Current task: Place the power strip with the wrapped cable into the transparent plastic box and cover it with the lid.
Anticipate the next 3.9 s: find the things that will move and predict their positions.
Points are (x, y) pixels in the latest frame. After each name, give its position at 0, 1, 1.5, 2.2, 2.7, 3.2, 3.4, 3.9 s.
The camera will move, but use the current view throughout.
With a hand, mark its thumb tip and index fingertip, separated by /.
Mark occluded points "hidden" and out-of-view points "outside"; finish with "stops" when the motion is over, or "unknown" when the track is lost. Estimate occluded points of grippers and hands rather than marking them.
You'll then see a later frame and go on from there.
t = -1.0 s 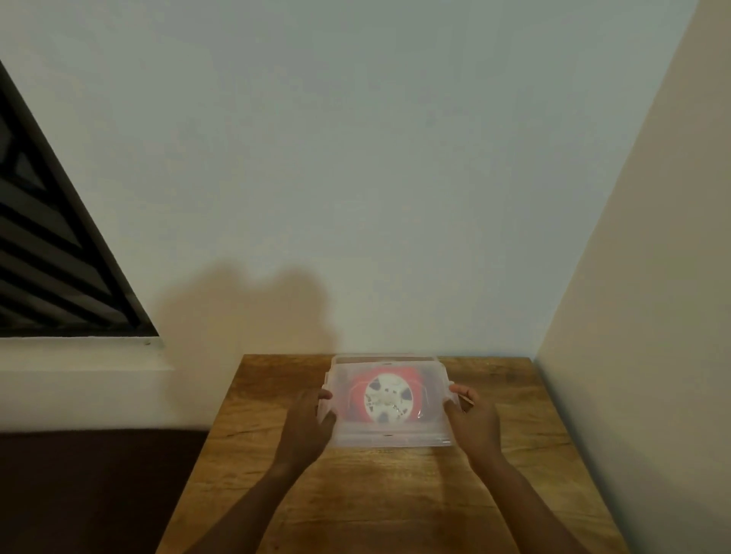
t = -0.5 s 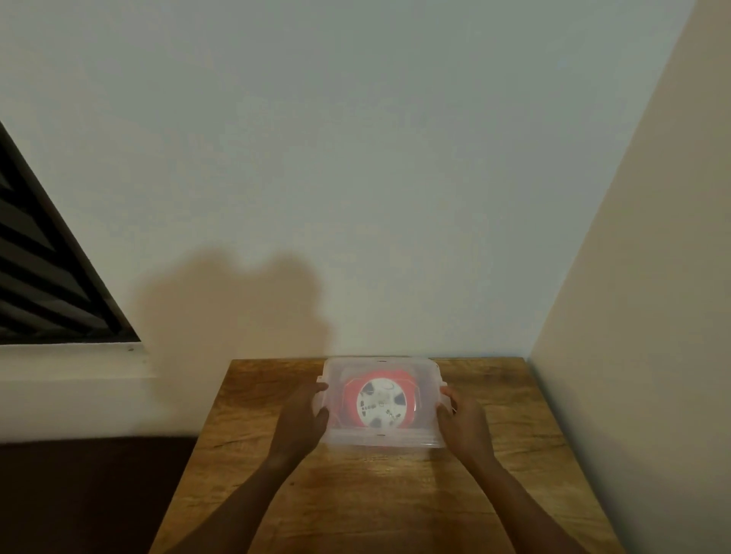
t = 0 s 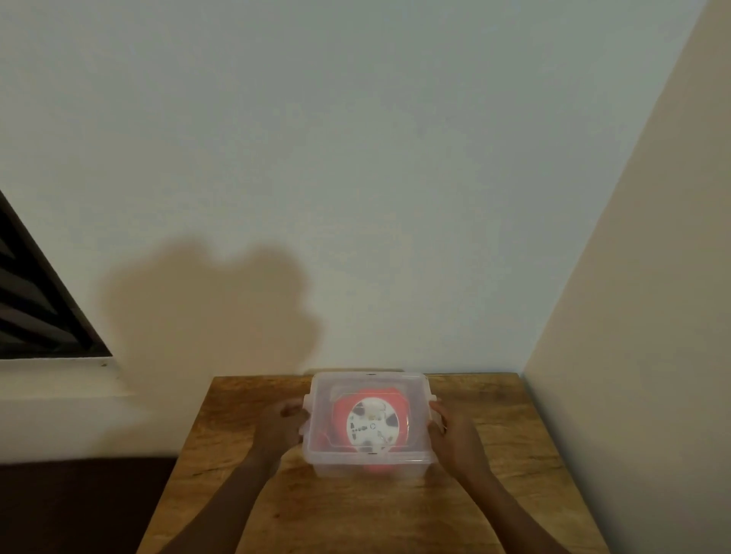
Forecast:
clear plastic lid: (370, 417) (373, 424) (373, 424) (402, 426) (532, 437) (511, 393) (502, 378) (493, 375)
clear plastic box with red latches: (370, 428) (373, 434) (373, 434) (401, 438) (526, 444) (508, 408) (501, 392) (493, 386)
red and white round power strip: (372, 425) (372, 425) (372, 425) (402, 433) (529, 438) (511, 401) (504, 385) (497, 380)
left hand: (306, 416)/(315, 408) (311, 425)/(313, 413) (315, 418)/(310, 420) (345, 414)/(347, 406) (472, 391)/(473, 368) (450, 393)/(445, 367) (448, 389)/(440, 361) (450, 391)/(437, 364)
right hand: (427, 414)/(421, 412) (424, 437)/(431, 430) (432, 425)/(433, 412) (458, 447)/(454, 448) (585, 502)/(586, 494) (580, 432)/(568, 416) (571, 408)/(555, 393) (558, 389)/(543, 381)

